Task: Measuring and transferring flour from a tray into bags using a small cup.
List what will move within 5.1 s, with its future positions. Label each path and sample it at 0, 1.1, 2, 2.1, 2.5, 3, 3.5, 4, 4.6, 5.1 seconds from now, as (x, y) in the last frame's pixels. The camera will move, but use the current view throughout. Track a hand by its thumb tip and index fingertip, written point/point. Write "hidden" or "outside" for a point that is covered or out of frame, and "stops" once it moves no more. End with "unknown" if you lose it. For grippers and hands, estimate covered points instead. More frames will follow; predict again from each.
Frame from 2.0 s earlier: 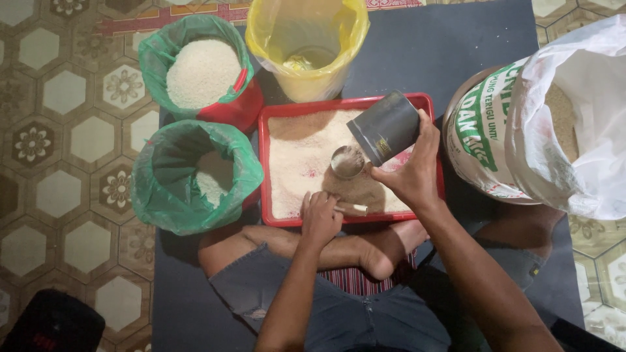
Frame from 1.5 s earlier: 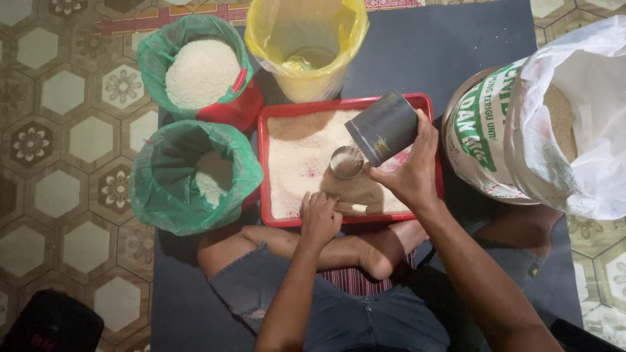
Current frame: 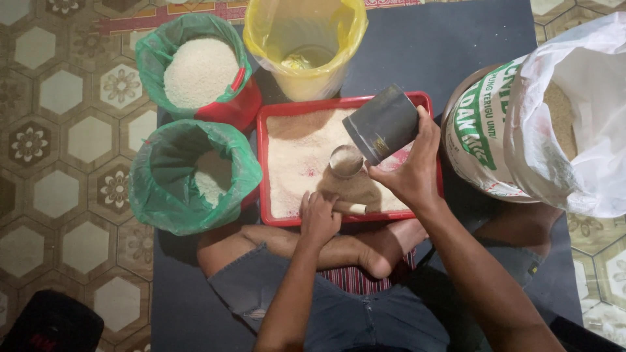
large dark gray can: (381, 124) (381, 123) (379, 123) (378, 124) (375, 125) (372, 126) (387, 122) (419, 159) (400, 175) (371, 175)
small shiny metal cup: (345, 161) (345, 161) (345, 161) (345, 161) (346, 159) (347, 154) (349, 145) (353, 134) (347, 139) (347, 139)
left hand: (334, 213)/(337, 197) (335, 214)/(337, 198) (336, 212)/(328, 188) (345, 202)/(325, 175) (363, 176)/(328, 148) (373, 165)/(336, 144) (354, 155)/(338, 138) (365, 158)/(333, 126) (319, 166)/(303, 163) (347, 161)/(348, 172)
right hand: (367, 164)/(420, 105) (367, 163)/(420, 105) (366, 165)/(417, 102) (366, 165)/(417, 103) (367, 166)/(411, 106) (370, 164)/(401, 109) (380, 161)/(421, 109) (402, 191)/(448, 145) (374, 196)/(425, 161) (347, 199)/(398, 164)

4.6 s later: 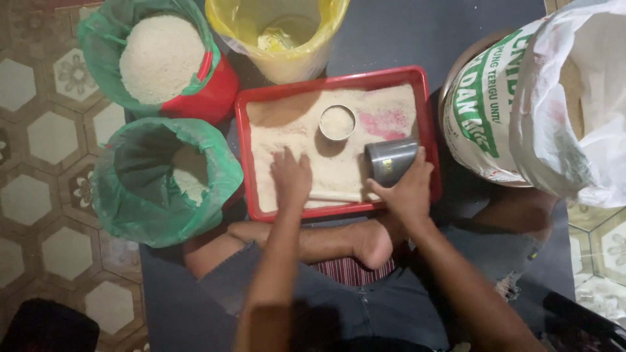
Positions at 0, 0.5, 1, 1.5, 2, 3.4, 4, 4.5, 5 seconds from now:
large dark gray can: (393, 161) (362, 163) (392, 141) (384, 102) (379, 104) (375, 102) (375, 99) (377, 96) (378, 94)
left hand: (306, 153)/(290, 149) (335, 150)/(338, 159) (318, 173)/(319, 163) (316, 207)/(320, 193) (318, 202)/(321, 186) stops
right hand: (366, 184)/(420, 145) (337, 189)/(392, 150) (377, 159)/(425, 131) (365, 141)/(426, 84) (359, 145)/(416, 85) (355, 143)/(415, 78) (353, 142)/(414, 76) (355, 139)/(417, 73) (357, 137)/(420, 71)

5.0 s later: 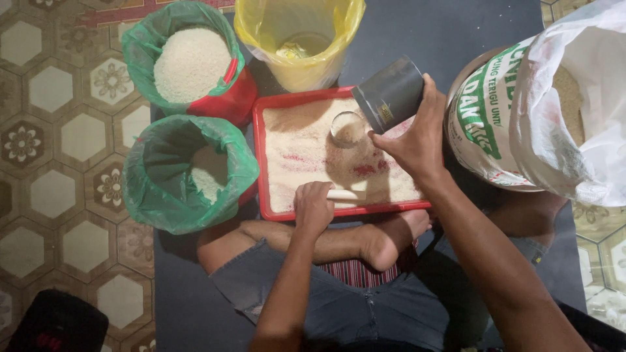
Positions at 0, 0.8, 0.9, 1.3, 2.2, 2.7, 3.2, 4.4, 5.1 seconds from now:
large dark gray can: (389, 95) (387, 94) (386, 94) (383, 98) (377, 102) (385, 99) (411, 158) (406, 162) (406, 163)
white leveling stick: (337, 195) (337, 194) (337, 194) (337, 194) (336, 193) (337, 192) (344, 175) (338, 132) (335, 123)
left hand: (327, 201)/(332, 187) (328, 200)/(333, 186) (328, 200)/(332, 186) (327, 199)/(332, 186) (326, 200)/(332, 185) (326, 198)/(330, 185) (329, 192)/(332, 173) (333, 151)/(325, 138) (331, 142)/(324, 131)
right hand: (369, 136)/(427, 74) (368, 136)/(426, 74) (368, 137)/(424, 75) (367, 137)/(421, 75) (365, 138)/(411, 81) (375, 134)/(408, 96) (395, 182)/(446, 152) (400, 177)/(435, 158) (400, 177)/(434, 159)

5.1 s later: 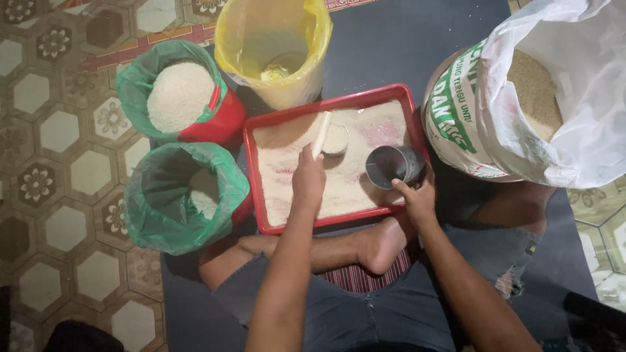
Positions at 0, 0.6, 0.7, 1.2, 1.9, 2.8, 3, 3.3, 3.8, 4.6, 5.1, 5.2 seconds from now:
small shiny metal cup: (333, 141) (333, 141) (333, 141) (333, 141) (333, 141) (333, 139) (330, 139) (315, 142) (199, 180) (189, 189) stops
white leveling stick: (320, 138) (344, 156) (345, 155) (335, 152) (336, 154) (343, 196) stops
left hand: (319, 156)/(312, 147) (338, 175)/(332, 159) (339, 174)/(333, 159) (332, 169)/(325, 156) (327, 172)/(322, 160) (351, 152)/(318, 129) (349, 149)/(317, 128) (337, 151)/(298, 128) (220, 177)/(168, 169) (163, 177)/(169, 185) stops

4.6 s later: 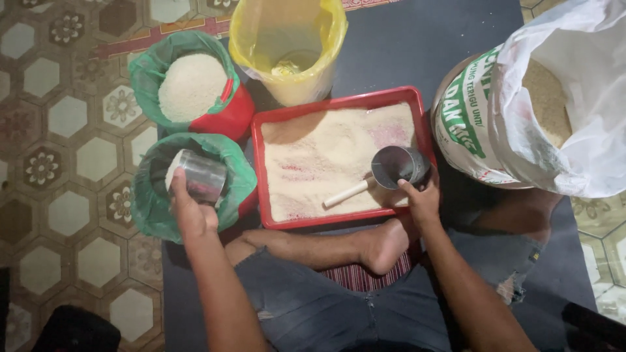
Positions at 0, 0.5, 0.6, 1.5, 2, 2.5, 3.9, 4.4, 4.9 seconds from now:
large dark gray can: (401, 167) (401, 168) (401, 168) (399, 169) (400, 168) (400, 167) hidden hidden (384, 168)
small shiny metal cup: (199, 176) (200, 176) (200, 176) (199, 178) (197, 177) (199, 177) (191, 173) (174, 171) (177, 169)
left hand: (175, 162)/(179, 170) (174, 160)/(183, 170) (174, 160)/(184, 169) (170, 160)/(183, 166) (166, 162)/(178, 167) (165, 163)/(176, 168) (156, 166)/(177, 169) (148, 164)/(161, 164) (148, 165)/(164, 166)

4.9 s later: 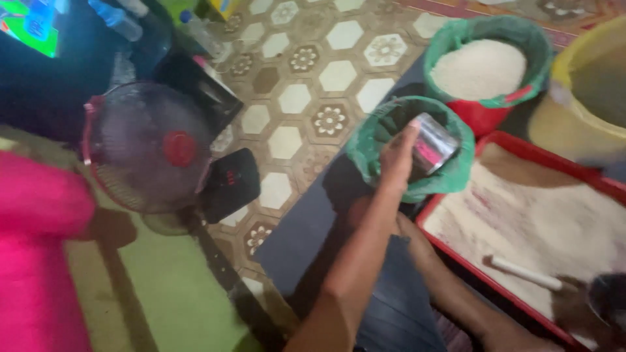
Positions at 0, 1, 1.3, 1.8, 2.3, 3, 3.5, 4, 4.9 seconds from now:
large dark gray can: (608, 301) outside outside outside outside outside outside outside outside
small shiny metal cup: (432, 143) (492, 207) (523, 229) (541, 232) (541, 225) (578, 261) (540, 204) (568, 222) (515, 222)
left hand: (419, 124)/(415, 129) (493, 181)/(479, 179) (530, 208)/(509, 207) (557, 255)/(536, 204) (563, 245)/(531, 206) (608, 279)/(559, 242) (564, 220)/(524, 183) (587, 245)/(550, 204) (536, 241)/(503, 203)
right hand: (609, 311)/(621, 304) outside outside outside (610, 303)/outside (617, 305)/outside (612, 271)/outside (570, 261)/outside (612, 315)/outside

